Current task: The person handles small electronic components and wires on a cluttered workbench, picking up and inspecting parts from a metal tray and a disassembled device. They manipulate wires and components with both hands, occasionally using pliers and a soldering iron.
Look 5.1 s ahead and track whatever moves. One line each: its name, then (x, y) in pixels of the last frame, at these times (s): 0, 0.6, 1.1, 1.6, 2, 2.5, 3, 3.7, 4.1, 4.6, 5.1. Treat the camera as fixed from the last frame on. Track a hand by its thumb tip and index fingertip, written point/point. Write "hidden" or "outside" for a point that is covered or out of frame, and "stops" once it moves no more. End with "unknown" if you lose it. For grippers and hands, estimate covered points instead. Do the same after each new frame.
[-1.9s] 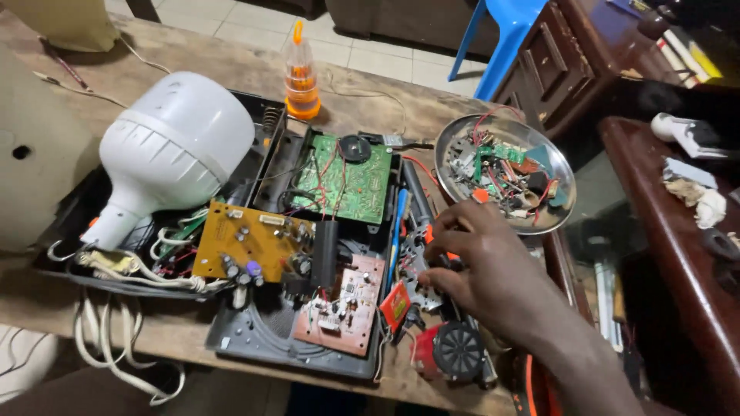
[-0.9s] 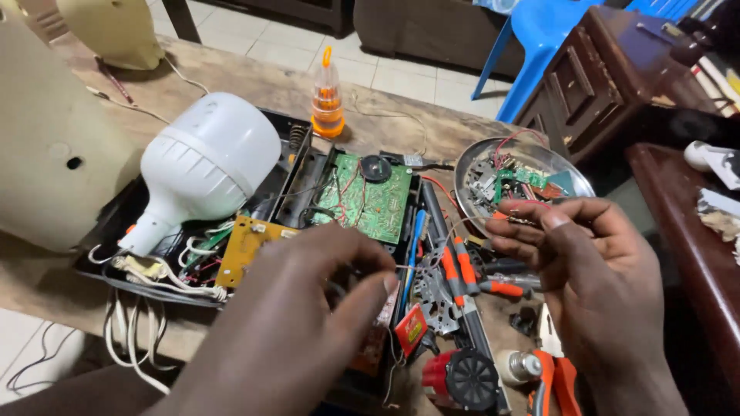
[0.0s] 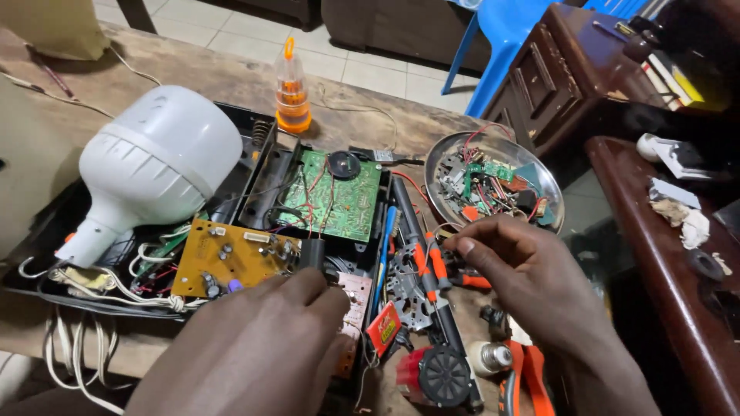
left hand: (335, 342)/(322, 333) (309, 261)/(286, 246) (323, 253)/(291, 249) (304, 284)/(261, 279) (293, 297)/(265, 259) (300, 305)/(268, 274) (304, 305)/(272, 262) (308, 314)/(268, 292) (305, 316)/(270, 289) (307, 318)/(267, 297) (309, 318)/(268, 296)
right hand: (461, 242)/(450, 244) (488, 237)/(483, 242) (476, 238)/(472, 243) (508, 178)/(503, 181) (497, 177)/(495, 180) (488, 180)/(484, 173) (489, 176)/(492, 165) (478, 186)/(480, 130) (489, 180)/(483, 174) (485, 194)/(480, 175) (499, 176)/(500, 180)

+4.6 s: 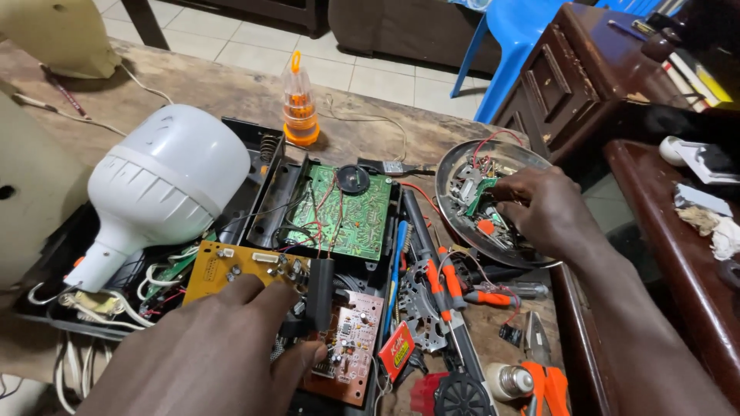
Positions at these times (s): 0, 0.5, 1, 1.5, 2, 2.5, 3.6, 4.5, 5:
small black electronic component: hidden (512, 200) (393, 280) (391, 272) (443, 258) hidden hidden hidden hidden
left hand: (316, 347)/(276, 323) (318, 347)/(277, 323) (400, 313)/(409, 263) (367, 291)/(389, 274) (379, 300)/(385, 257) (346, 270)/(360, 269) (297, 203)/(317, 220) (335, 175)/(328, 141) (377, 177)/(381, 144)
right hand: (499, 208)/(494, 188) (514, 190)/(515, 193) (416, 268)/(408, 270) (395, 293)/(399, 294) (447, 263)/(438, 260) (507, 185)/(505, 191) (513, 223)/(523, 203) (507, 248)/(501, 228) (499, 250)/(497, 232)

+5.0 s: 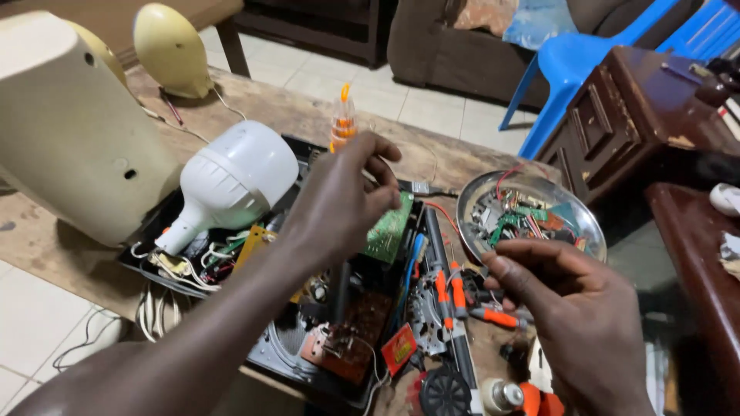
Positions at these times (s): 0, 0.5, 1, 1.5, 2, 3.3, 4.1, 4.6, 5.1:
short thin bare wire piece: (392, 171) (425, 238) (413, 242) (408, 241) (412, 244) (398, 238) (414, 256) (414, 252) (413, 249)
left hand: (392, 191)/(400, 165) (414, 239)/(410, 237) (402, 244)/(403, 249) (393, 247)/(404, 256) (397, 250)/(408, 253) (389, 238)/(403, 238) (401, 254)/(414, 253) (401, 246)/(409, 267) (410, 249)/(418, 263)
right hand: (490, 264)/(492, 249) (442, 248)/(445, 230) (424, 246)/(429, 240) (427, 243)/(427, 241) (426, 248)/(428, 243) (491, 240)/(497, 230) (422, 266)/(441, 245) (417, 260)/(439, 243) (411, 251)/(433, 245)

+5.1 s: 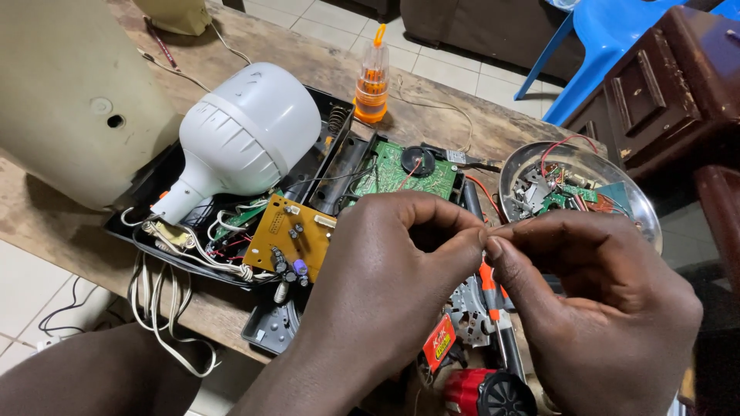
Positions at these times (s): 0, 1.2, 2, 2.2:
left hand: (483, 233)/(488, 249) (474, 232)/(480, 236) (467, 230)/(479, 224) (456, 245)/(472, 236)
right hand: (483, 235)/(514, 228) (496, 232)/(516, 236) (567, 236)/(564, 238) (594, 235)/(588, 230)

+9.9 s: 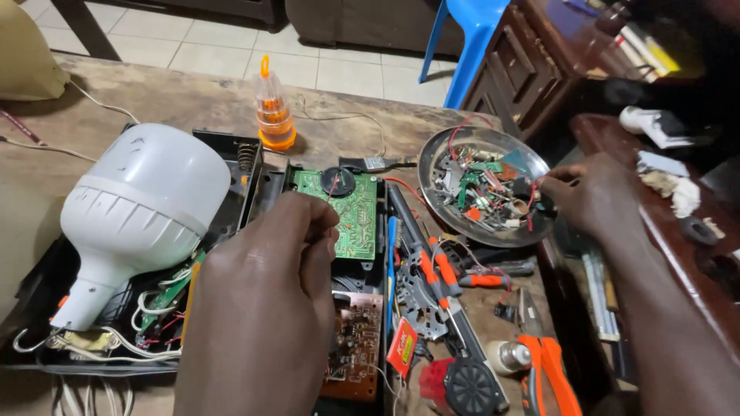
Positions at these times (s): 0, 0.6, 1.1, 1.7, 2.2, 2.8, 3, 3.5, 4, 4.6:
left hand: (322, 245)/(329, 230) (331, 242)/(338, 230) (336, 235)/(339, 230) (370, 238)/(380, 237) (376, 249)/(386, 246) (380, 248)/(393, 241) (380, 246)/(394, 240) (373, 245)/(390, 246) (381, 243)/(389, 240) (383, 242)/(390, 246)
right hand: (538, 179)/(545, 180) (564, 158)/(565, 161) (572, 135)/(580, 140) (411, 236)/(397, 225) (397, 242)/(409, 229) (399, 245)/(409, 235) (402, 244)/(409, 234) (395, 253)/(403, 234) (397, 245)/(398, 234) (400, 248)/(393, 234)

